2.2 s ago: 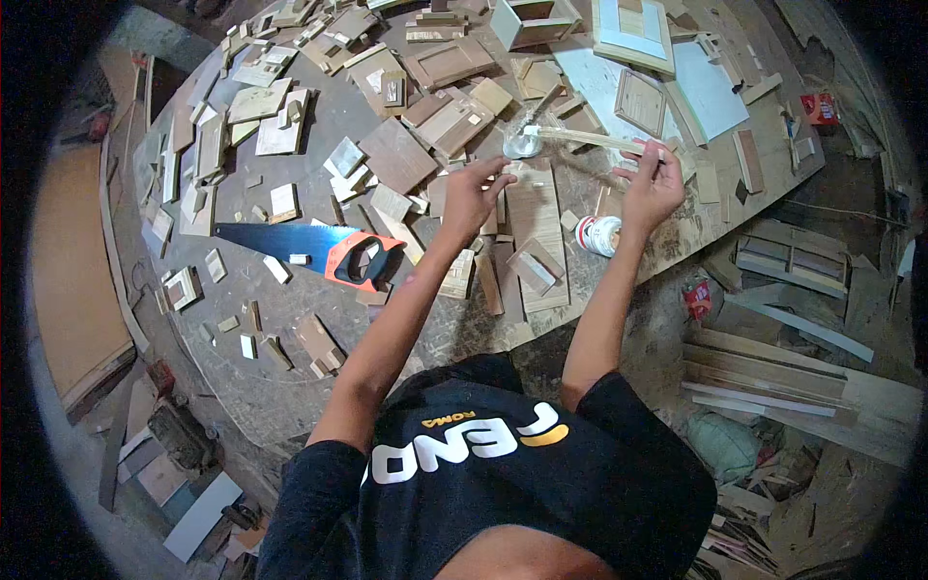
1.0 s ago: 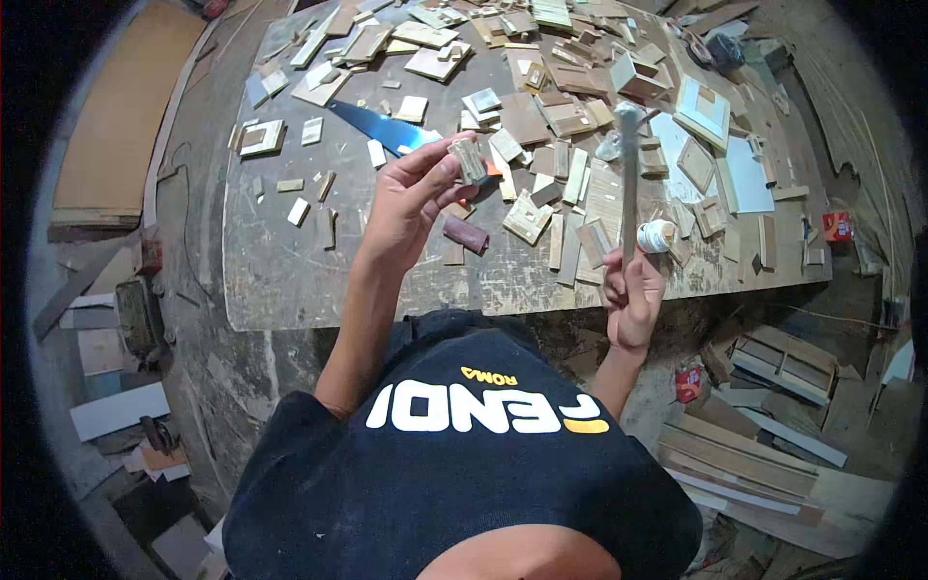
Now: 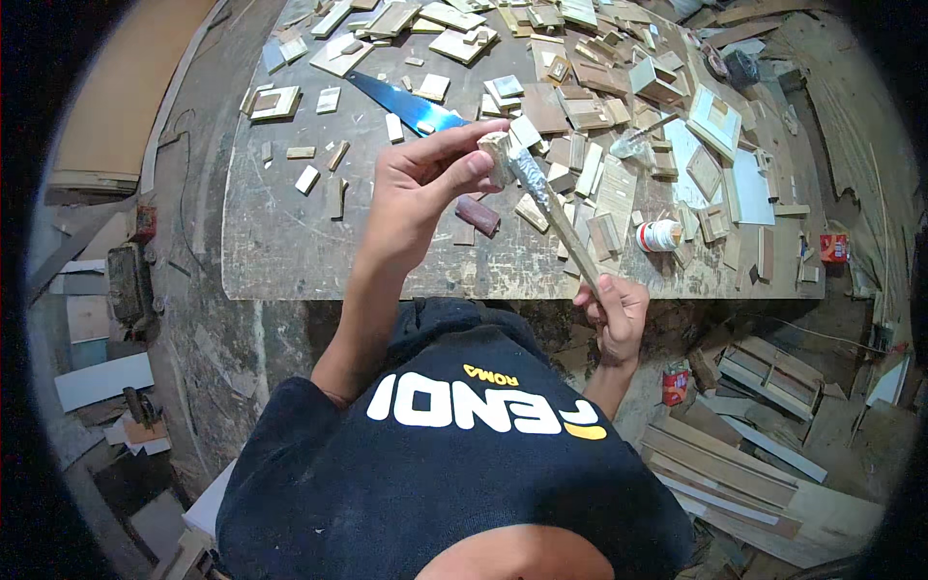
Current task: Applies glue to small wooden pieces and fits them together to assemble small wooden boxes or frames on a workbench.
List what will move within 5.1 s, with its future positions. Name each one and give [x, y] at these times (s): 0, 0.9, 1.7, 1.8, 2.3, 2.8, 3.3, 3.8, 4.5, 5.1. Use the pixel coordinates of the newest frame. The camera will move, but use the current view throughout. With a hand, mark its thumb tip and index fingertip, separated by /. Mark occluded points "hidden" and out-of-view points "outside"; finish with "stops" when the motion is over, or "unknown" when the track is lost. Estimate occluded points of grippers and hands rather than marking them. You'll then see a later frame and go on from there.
long wooden glue stick: [558, 220] [579, 206] [571, 205] [570, 205] [579, 215] [585, 235] [553, 218] [441, 185] [468, 187] [514, 174]
small plywood block: [497, 159] [508, 143] [493, 140] [489, 139] [493, 149] [496, 162] [427, 155] [327, 144] [356, 137] [418, 125]
left hand: [484, 156]/[495, 121] [493, 139]/[505, 113] [474, 137]/[487, 113] [470, 140]/[483, 115] [472, 150]/[485, 124] [478, 159]/[495, 136] [401, 154]/[428, 128] [306, 145]/[335, 122] [332, 138]/[364, 119] [390, 119]/[424, 107]
right hand: [608, 275]/[582, 296] [620, 280]/[632, 265] [633, 285]/[645, 262] [638, 289]/[649, 266] [648, 301]/[662, 281] [658, 316]/[676, 291] [639, 316]/[651, 292] [536, 289]/[528, 248] [556, 295]/[556, 247] [613, 264]/[619, 224]

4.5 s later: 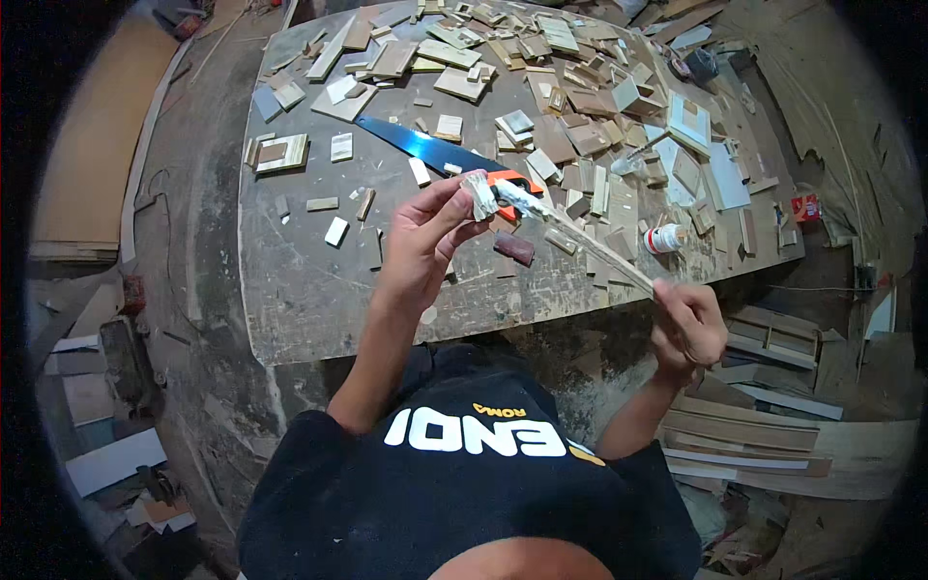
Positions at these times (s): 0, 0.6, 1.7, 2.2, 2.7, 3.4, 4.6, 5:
long wooden glue stick: [577, 236] [601, 222] [603, 196] [598, 205] [594, 215] [558, 268] [672, 204] [660, 178]
small plywood block: [478, 196] [532, 184] [524, 184] [520, 199] [507, 217] [469, 240] [536, 241] [484, 254]
left hand: [459, 197]/[477, 176] [514, 180]/[528, 165] [503, 180]/[530, 168] [494, 195]/[525, 187] [482, 212]/[517, 205] [442, 238]/[478, 226] [522, 243]/[542, 221] [473, 256]/[476, 231]
right hand: [653, 311]/[664, 279] [680, 280]/[691, 254] [688, 238]/[695, 227] [683, 246]/[690, 238] [675, 264]/[682, 259] [642, 322]/[645, 317] [699, 272]/[708, 261] [674, 195]/[676, 189]

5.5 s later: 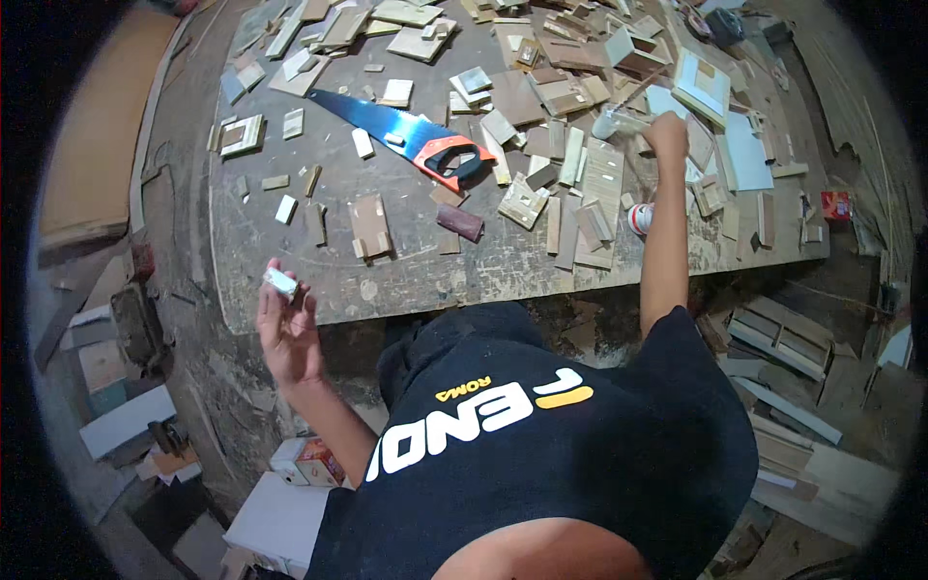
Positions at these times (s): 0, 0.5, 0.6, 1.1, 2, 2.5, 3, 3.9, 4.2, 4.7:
long wooden glue stick: [632, 123] [627, 131] [618, 128] [616, 114] stops
small plywood block: [281, 283] [279, 263] [284, 256] [283, 250] [351, 228] [347, 222] [342, 218] [337, 211] stops
wooden panel with block legs: [371, 226] [371, 226] [371, 226] [371, 226] [365, 231] [360, 234] [345, 244] [317, 249] [307, 253] [318, 248]
left hand: [265, 298]/[271, 266] [265, 272]/[272, 244] [269, 265]/[276, 238] [272, 260]/[274, 246] [348, 228]/[352, 235] [344, 220]/[352, 221] [337, 217]/[343, 214] [333, 214]/[337, 203] stops
right hand: [647, 128]/[654, 127] [646, 133]/[655, 130] [641, 128]/[649, 126] [618, 114]/[641, 103] [384, 208]/[393, 205] [389, 209]/[385, 219] [394, 218]/[376, 205] [367, 213]/[362, 200] [361, 223]/[352, 201] [361, 222]/[357, 198]

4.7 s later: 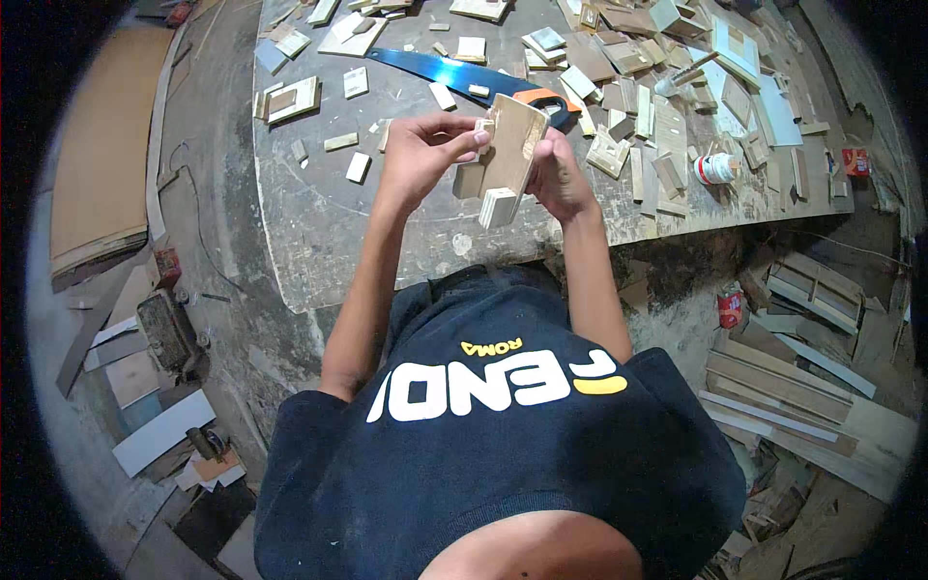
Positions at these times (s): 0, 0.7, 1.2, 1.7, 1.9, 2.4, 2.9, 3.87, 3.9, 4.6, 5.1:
small plywood block: [484, 135] [485, 133] [485, 134] [486, 137] [483, 140] [479, 144] [476, 143] [463, 149] [464, 148] [456, 160] [447, 159]
wooden panel with block legs: [509, 152] [512, 149] [513, 147] [506, 148] [502, 150] [493, 158] [488, 157] [465, 160] [466, 159] [455, 167] [441, 165]
left hand: [481, 136]/[477, 126] [478, 132]/[478, 122] [476, 133]/[476, 126] [471, 131]/[474, 126] [470, 133]/[474, 126] [472, 142]/[472, 124] [470, 140]/[466, 125] [461, 146]/[453, 131] [460, 147]/[452, 130] [457, 163]/[452, 153] [445, 159]/[445, 152]
right hand: [532, 139]/[502, 124] [546, 127]/[507, 117] [559, 131]/[504, 108] [574, 140]/[503, 110] [577, 146]/[500, 110] [577, 138]/[503, 108] [566, 128]/[508, 106] [527, 122]/[497, 121] [526, 124]/[496, 123] [502, 133]/[495, 145] [505, 134]/[493, 138]

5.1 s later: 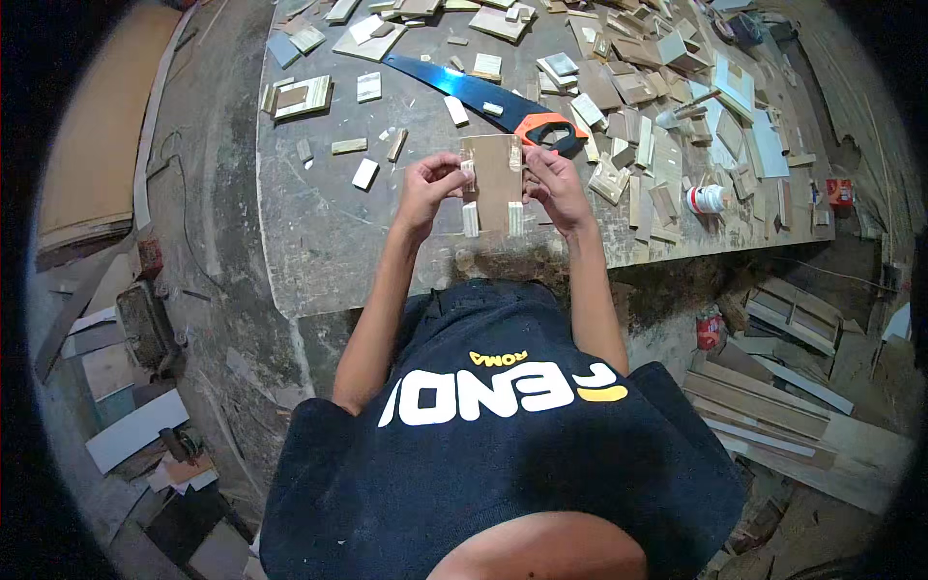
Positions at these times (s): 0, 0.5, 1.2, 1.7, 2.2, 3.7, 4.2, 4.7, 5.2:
small plywood block: [468, 174] [450, 179] [454, 195] [451, 196] [451, 200] [459, 198] [455, 202] [464, 188] [468, 177]
wooden panel with block legs: [492, 183] [475, 182] [476, 197] [474, 199] [473, 205] [482, 204] [477, 207] [485, 193] [484, 174]
left hand: [467, 174]/[467, 168] [448, 176]/[450, 171] [448, 190]/[450, 189] [449, 194]/[449, 192] [445, 200]/[447, 199] [458, 199]/[459, 196] [452, 201]/[453, 198] [461, 189]/[459, 182] [469, 182]/[464, 168]
right hand: [528, 157]/[515, 158] [542, 196]/[543, 188] [645, 427]/[614, 325] [689, 561]/[692, 508] outside outside/[727, 577] [802, 542]/[775, 458] [528, 169]/[526, 153] [498, 170]/[502, 160]

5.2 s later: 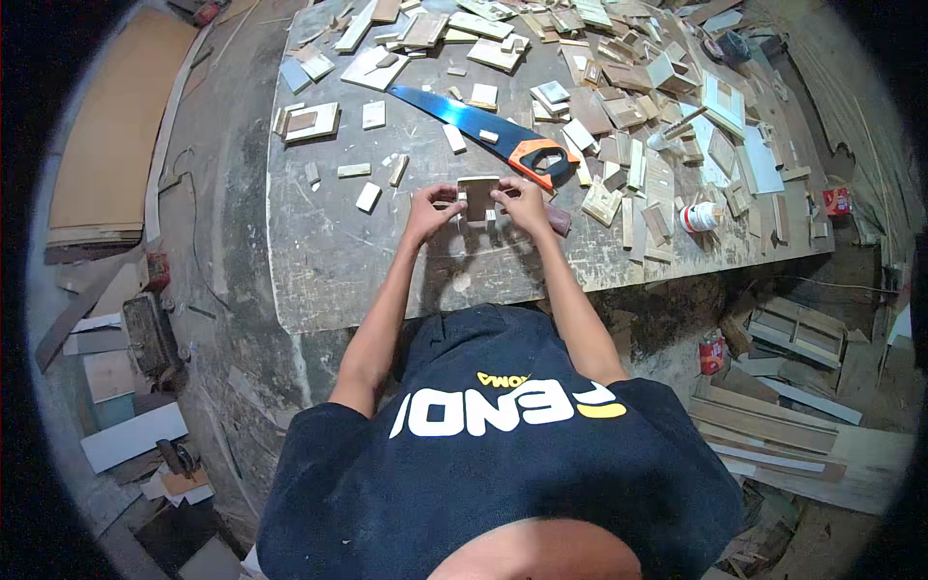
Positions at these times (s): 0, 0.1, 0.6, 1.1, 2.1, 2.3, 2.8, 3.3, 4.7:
small plywood block: [461, 202] [456, 205] [462, 210] [462, 210] [466, 210] [466, 210] [465, 202] [442, 233] [458, 210]
wooden panel with block legs: [477, 199] [473, 201] [478, 205] [477, 206] [481, 204] [480, 205] [478, 200] [461, 227] [477, 212]
small pale wooden block: [489, 135] [489, 135] [489, 135] [489, 135] [489, 135] [489, 135] [489, 135] [480, 138] [485, 190]
left hand: [462, 206]/[457, 193] [459, 208]/[455, 195] [460, 214]/[457, 197] [463, 218]/[458, 199] [459, 233]/[448, 210] [470, 221]/[463, 192] [472, 211]/[459, 202] [446, 234]/[442, 237] [463, 217]/[458, 221]
right hand: [490, 195]/[494, 185] [490, 197]/[493, 186] [497, 203]/[496, 193] [501, 206]/[497, 192] [524, 255]/[529, 246] [530, 249]/[535, 241] [539, 230]/[541, 226] [481, 141]/[486, 132] [486, 202]/[487, 186]

